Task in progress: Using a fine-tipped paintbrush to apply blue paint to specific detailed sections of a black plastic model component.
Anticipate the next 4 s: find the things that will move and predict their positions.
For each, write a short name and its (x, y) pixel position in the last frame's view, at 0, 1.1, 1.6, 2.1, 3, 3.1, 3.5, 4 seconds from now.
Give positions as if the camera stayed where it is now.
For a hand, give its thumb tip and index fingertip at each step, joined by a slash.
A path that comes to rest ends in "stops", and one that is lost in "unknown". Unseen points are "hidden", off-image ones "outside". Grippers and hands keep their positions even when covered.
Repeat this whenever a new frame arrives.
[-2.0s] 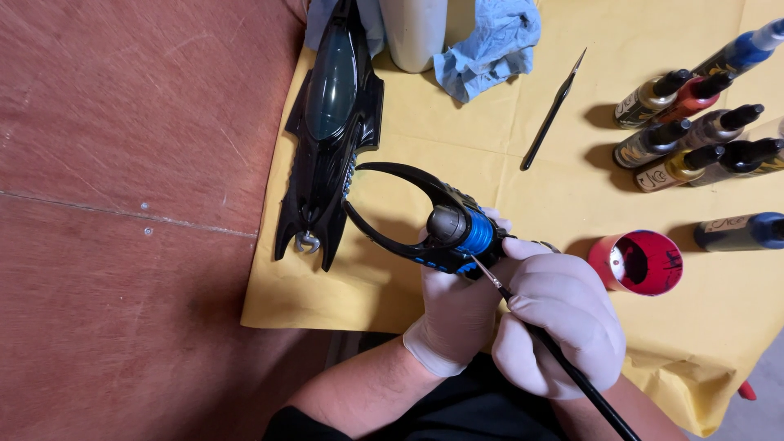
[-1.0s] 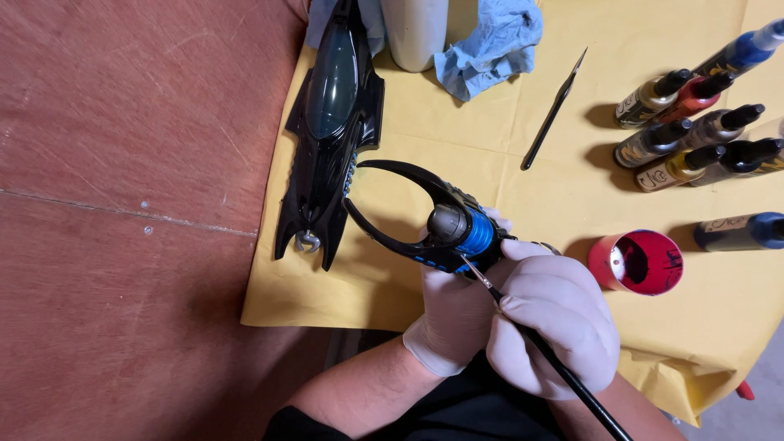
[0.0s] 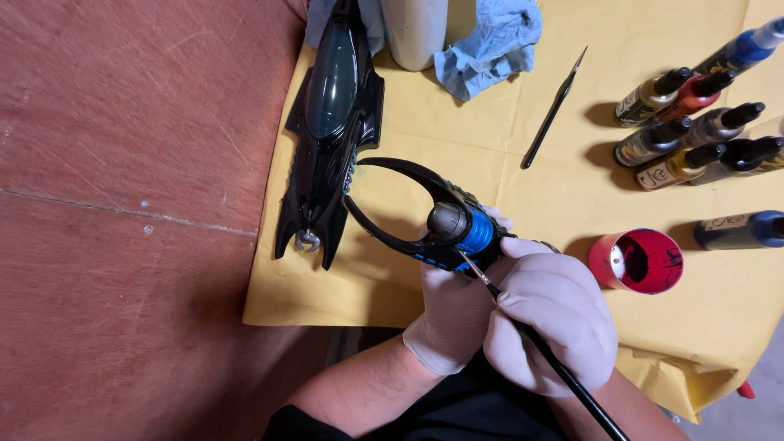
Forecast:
left hand: (445, 225)/(489, 222) (445, 225)/(488, 224) (477, 235)/(490, 223) (503, 249)/(488, 224) (503, 247)/(491, 224) (525, 257)/(490, 223) (509, 251)/(489, 223) (500, 246)/(490, 227)

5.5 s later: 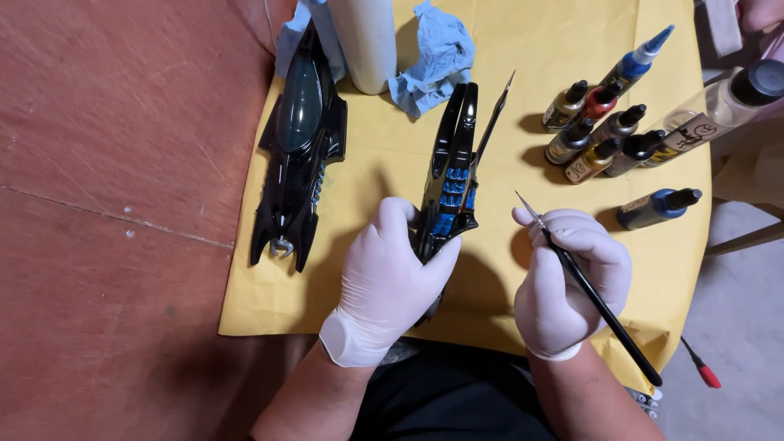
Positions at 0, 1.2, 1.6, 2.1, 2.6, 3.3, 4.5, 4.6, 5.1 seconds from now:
black pronged model part with blue details: (446, 206) (373, 246) (322, 350) (312, 332) (359, 261) (375, 250) (373, 243) (383, 239) (448, 214)
long black fine-tipped paintbrush: (588, 289) (559, 318) (552, 314) (550, 307) (549, 317) (543, 318) (542, 312) (547, 312) (734, 313)
left hand: (455, 238)/(411, 223) (360, 268)/(382, 242) (299, 367)/(335, 354) (288, 343)/(317, 330) (348, 254)/(372, 264) (363, 241)/(379, 258) (356, 244)/(388, 264) (365, 240)/(391, 248) (443, 224)/(459, 211)
right hand: (540, 236)/(560, 245) (509, 297)/(510, 288) (499, 289)/(507, 283) (500, 286)/(506, 278) (501, 299)/(507, 291) (495, 303)/(497, 295) (496, 297)/(496, 288) (499, 293)/(500, 287) (670, 297)/(673, 279)

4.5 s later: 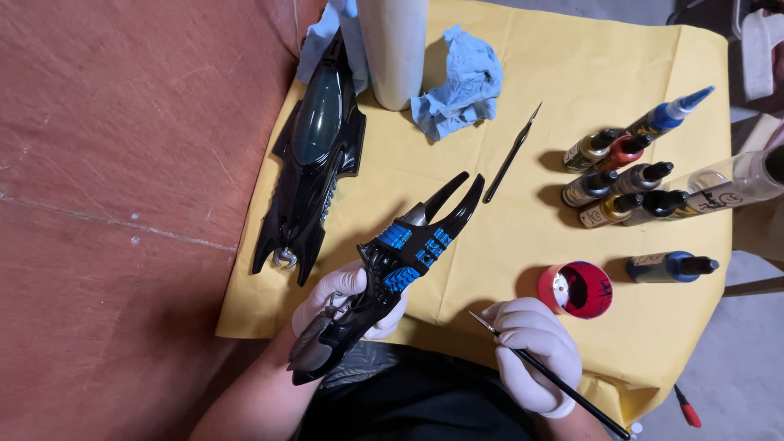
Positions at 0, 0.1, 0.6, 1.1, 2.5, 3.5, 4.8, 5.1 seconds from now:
black pronged model part with blue details: (385, 277) (395, 275) (464, 258) (459, 252) (411, 296) (388, 322) (394, 318) (395, 318)
long black fine-tipped paintbrush: (549, 374) (554, 375) (747, 407) (655, 339) (585, 363) (549, 338) (547, 347) (545, 345)
left hand: (367, 278)/(396, 299) (377, 276)/(402, 284) (459, 272)/(475, 252) (456, 265)/(471, 250) (399, 308)/(432, 310) (358, 350)/(368, 337) (376, 317)/(410, 338) (378, 317)/(407, 334)
right hand: (503, 349)/(504, 341) (507, 347)/(509, 341) (682, 378)/(688, 358) (607, 302)/(617, 296) (539, 342)/(560, 341) (496, 307)/(505, 306) (478, 308)/(482, 310) (477, 312)/(481, 312)

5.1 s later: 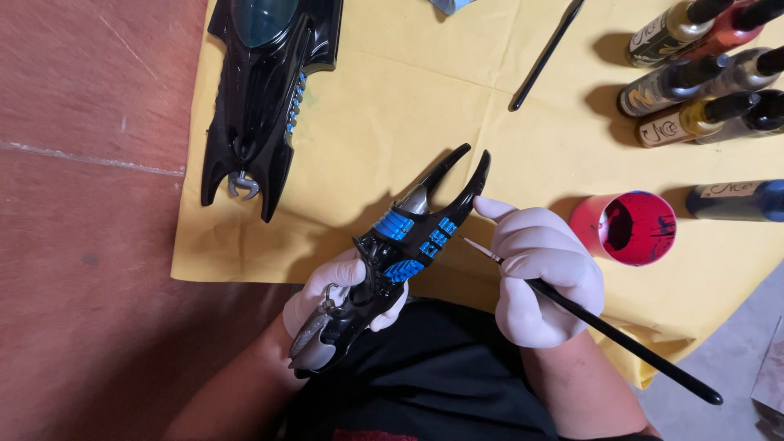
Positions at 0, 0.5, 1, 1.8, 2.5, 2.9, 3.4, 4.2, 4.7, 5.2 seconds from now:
long black fine-tipped paintbrush: (593, 320) (577, 320) (567, 325) (563, 324) (567, 323) (564, 324) (568, 324) (574, 322) stops
left hand: (364, 267)/(401, 286) (365, 269)/(414, 273) (371, 270)/(411, 286) stops
right hand: (497, 270)/(502, 269) (496, 270)/(496, 276) (491, 273)/(489, 275) (484, 268)/(485, 271) (490, 271)/(488, 274) (484, 268)/(485, 271) (489, 268)/(489, 274) stops

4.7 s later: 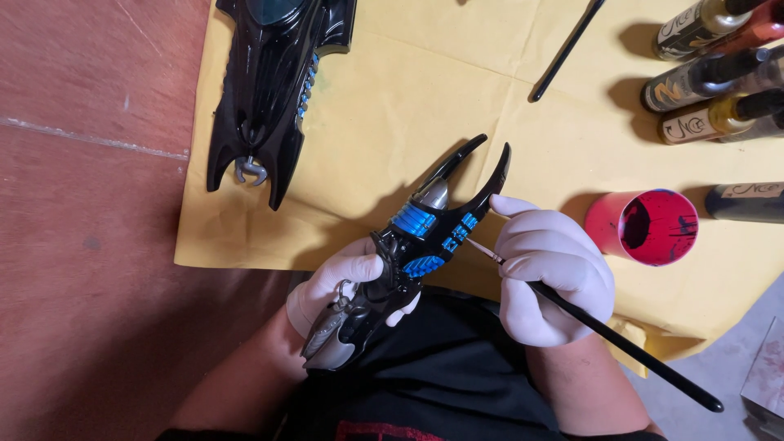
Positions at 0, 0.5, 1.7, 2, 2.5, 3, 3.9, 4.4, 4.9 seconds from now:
long black fine-tipped paintbrush: (594, 323) (599, 322) (597, 317) (595, 316) (595, 317) (598, 317) (610, 313) stops
left hand: (382, 265)/(422, 277) (381, 264)/(424, 278) (404, 279)/(418, 265) (406, 280)/(419, 264) (405, 281)/(419, 264) (403, 281)/(415, 268) (383, 264)/(419, 285) stops

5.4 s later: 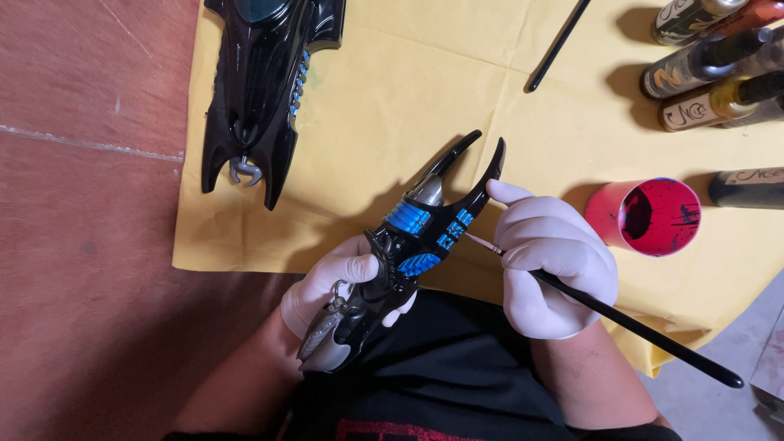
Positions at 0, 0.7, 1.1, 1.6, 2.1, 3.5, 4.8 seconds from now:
long black fine-tipped paintbrush: (604, 309) (604, 309) (603, 310) (604, 309) (603, 308) (729, 268) (611, 299)
left hand: (376, 263)/(414, 283) (376, 263)/(414, 285) (376, 264)/(412, 287) (376, 262)/(415, 283) (375, 262)/(415, 282) (400, 287)/(404, 308) (375, 260)/(420, 270)
right hand: (510, 254)/(513, 263) (511, 251)/(513, 263) (509, 258)/(513, 265) (511, 255)/(512, 265) (511, 252)/(512, 262) (668, 223)/(685, 210) (518, 258)/(523, 256)

